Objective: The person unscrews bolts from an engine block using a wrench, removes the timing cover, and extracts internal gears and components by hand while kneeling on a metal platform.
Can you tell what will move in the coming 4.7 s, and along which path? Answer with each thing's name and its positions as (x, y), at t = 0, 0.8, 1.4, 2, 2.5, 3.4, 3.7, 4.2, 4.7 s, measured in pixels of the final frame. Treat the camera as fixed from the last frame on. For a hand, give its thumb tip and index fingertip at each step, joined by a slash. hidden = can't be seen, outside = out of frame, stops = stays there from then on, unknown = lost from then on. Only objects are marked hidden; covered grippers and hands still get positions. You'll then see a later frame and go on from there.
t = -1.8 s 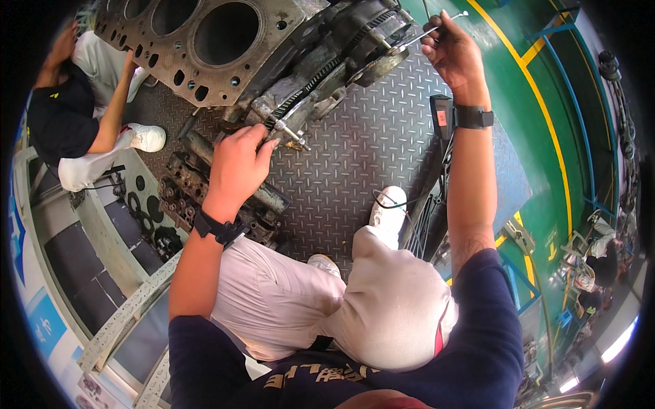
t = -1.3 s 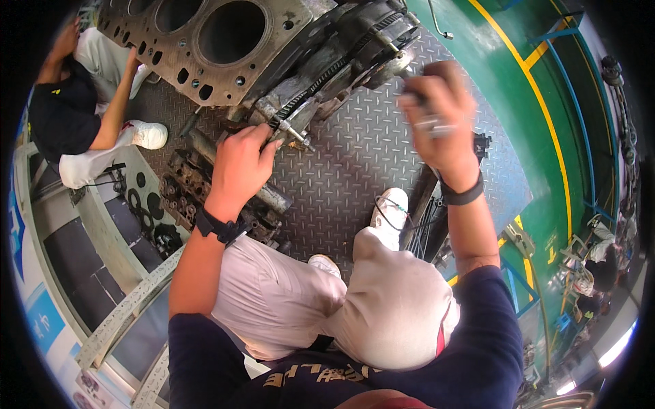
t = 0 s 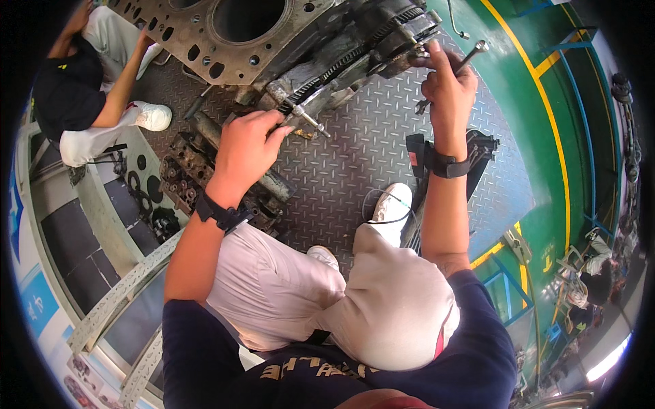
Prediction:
silver combination wrench: (452, 75) (453, 76) (480, 123) (437, 133) (409, 148) (333, 123) (341, 117) (354, 150) (397, 159)
round metal cap cover: (405, 61) (405, 73) (446, 112) (456, 101) (465, 120) stops
silver timing cover: (354, 78) (354, 78) (354, 78) (354, 78) (354, 78) (337, 85) (346, 84) (383, 124) (388, 130)
left hand: (287, 128)/(279, 119) (288, 132)/(284, 120) (286, 128)/(283, 116) (280, 128)/(276, 117) (280, 125)/(273, 116) (270, 122)/(261, 116) (275, 128)/(266, 125) (313, 170)/(312, 158) (296, 185)/(294, 172)
right hand: (423, 49)/(423, 50) (425, 53)/(424, 66) (463, 105)/(457, 109) (441, 117)/(438, 118) (406, 132)/(403, 134) (321, 112)/(320, 109) (323, 114)/(320, 113) (333, 152)/(331, 151) (385, 144)/(383, 145)

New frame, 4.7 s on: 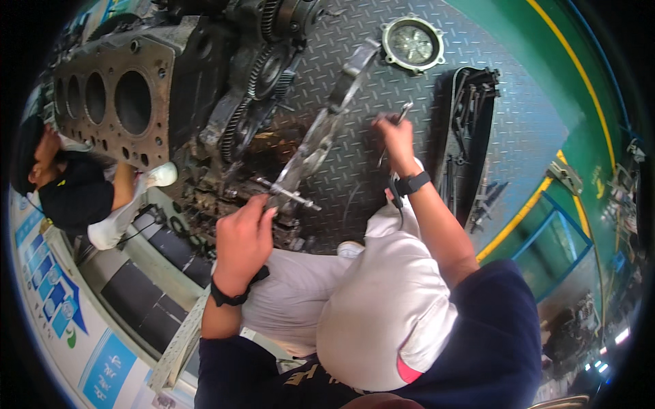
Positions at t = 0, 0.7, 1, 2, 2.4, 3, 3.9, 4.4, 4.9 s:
silver combination wrench: (394, 131) (431, 85) (428, 85) (394, 71) (382, 67) (379, 75) (395, 128) (436, 141) (598, 181)
round metal cap cover: (412, 44) (406, 60) (404, 89) (370, 81) (359, 74) (346, 70) (349, 92) (469, 48) (598, 97)
silver timing cover: (324, 128) (311, 134) (326, 129) (319, 123) (314, 123) (307, 135) (314, 158) (370, 133) (560, 156)
left hand: (273, 210)/(268, 198) (265, 209)/(262, 197) (260, 204)/(257, 193) (263, 205)/(257, 193) (261, 204)/(257, 191) (265, 207)/(258, 189) (257, 192)/(261, 179) (231, 166)/(242, 136) (507, 171)/(507, 161)
right hand: (375, 119)/(374, 121) (425, 77)/(430, 88) (415, 88)/(431, 91) (363, 79)/(378, 82) (357, 79)/(362, 73) (354, 66)/(354, 74) (376, 106)/(385, 125) (420, 129)/(412, 140) (590, 162)/(585, 162)

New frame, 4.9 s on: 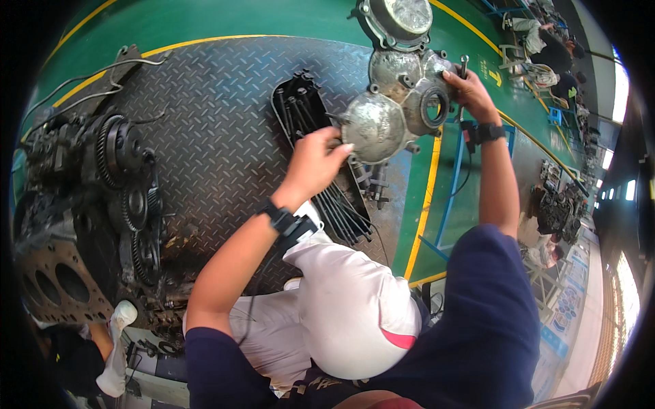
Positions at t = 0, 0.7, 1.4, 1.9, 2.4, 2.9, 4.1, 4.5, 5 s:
silver combination wrench: (463, 82) (416, 66) (365, 58) (395, 64) (201, 149) (159, 138) (194, 148) (228, 154) (216, 154)
round metal cap cover: (401, 14) (331, 65) (336, 61) (358, 61) (346, 65) stops
silver timing cover: (397, 97) (387, 104) (375, 108) stops
helical gear with thick hub: (121, 149) (121, 149) (121, 149) (121, 149) (121, 149) (120, 143) (159, 144) (194, 132) (235, 79)
left hand: (352, 150)/(350, 139) (394, 164)/(392, 157) (326, 154)/(331, 147) (171, 305)/(173, 260) (73, 329)/(61, 320) (71, 271)/(53, 269) (73, 268)/(55, 267) (72, 272)/(55, 268) (72, 273)/(55, 269)
right hand: (443, 73)/(441, 76) (401, 78)/(406, 68) (340, 57)/(363, 65) (369, 61)/(386, 62) (166, 158)/(182, 143) (120, 163)/(130, 132) (182, 130)/(176, 141) (222, 113)/(202, 127) (233, 87)/(252, 65)

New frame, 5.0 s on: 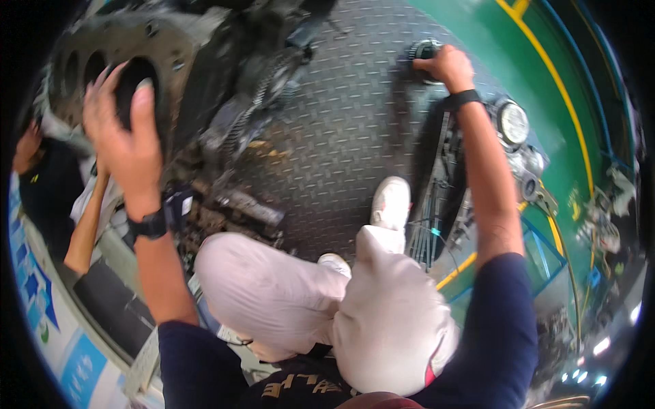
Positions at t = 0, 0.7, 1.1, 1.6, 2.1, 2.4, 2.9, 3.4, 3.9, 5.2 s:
silver combination wrench: (381, 107) (357, 96) (305, 94) (307, 93) hidden hidden hidden hidden (384, 114) hidden
left hand: (148, 84)/(127, 64) (148, 82)/(126, 66) (147, 80)/(126, 66) (148, 80)/(125, 67) (150, 76)/(128, 62) (154, 73)/(130, 59) (150, 75)/(128, 62) (151, 79)/(122, 64) (169, 207)/(157, 196) (223, 171)/(198, 162)
right hand: (417, 64)/(442, 61) (323, 95)/(343, 70) (274, 107)/(291, 79) (273, 111)/(300, 69) (269, 111)/(301, 36) (266, 109)/(298, 35) (266, 104)/(294, 34) (269, 105)/(297, 38) (379, 121)/(388, 103) (283, 24)/outside

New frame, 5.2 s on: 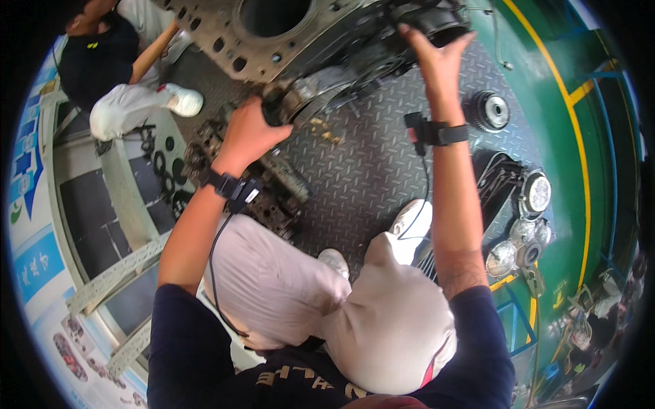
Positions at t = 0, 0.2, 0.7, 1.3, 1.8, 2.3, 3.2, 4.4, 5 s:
right hand: (401, 28)/(458, 25) (396, 32)/(467, 33) (387, 35)/(475, 35) (401, 30)/(468, 33) (371, 90)/(410, 81) (306, 111)/(334, 89) (306, 111)/(342, 86) (311, 114)/(346, 89) (300, 113)/(341, 88)

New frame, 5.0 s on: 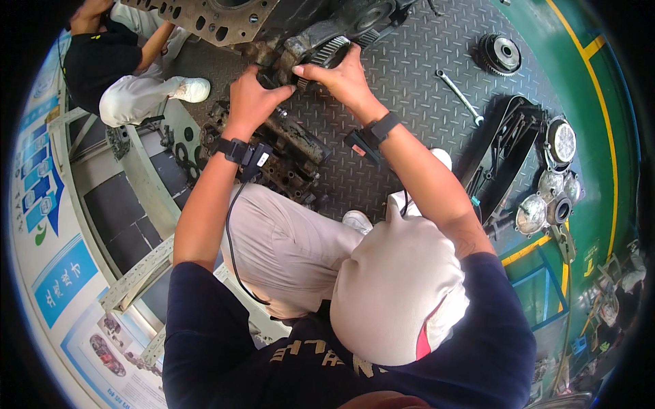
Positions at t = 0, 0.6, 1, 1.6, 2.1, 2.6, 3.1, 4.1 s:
dark timing gear housing with gears: (358, 18) (359, 22) (359, 16) (364, 19) (369, 15) (365, 16) (373, 17) (376, 19)
left hand: (291, 87)/(269, 72) (293, 87)/(271, 73) (296, 90)/(273, 76) (303, 91)/(279, 75) (303, 92)/(280, 75) (301, 93)/(277, 72) (260, 71)/(283, 78) (287, 69)/(285, 78)
right hand: (299, 71)/(340, 44) (303, 71)/(343, 48) (308, 75)/(347, 46) (333, 76)/(346, 45) (331, 75)/(348, 42) (324, 77)/(342, 45) (344, 59)/(363, 44) (361, 60)/(362, 43)

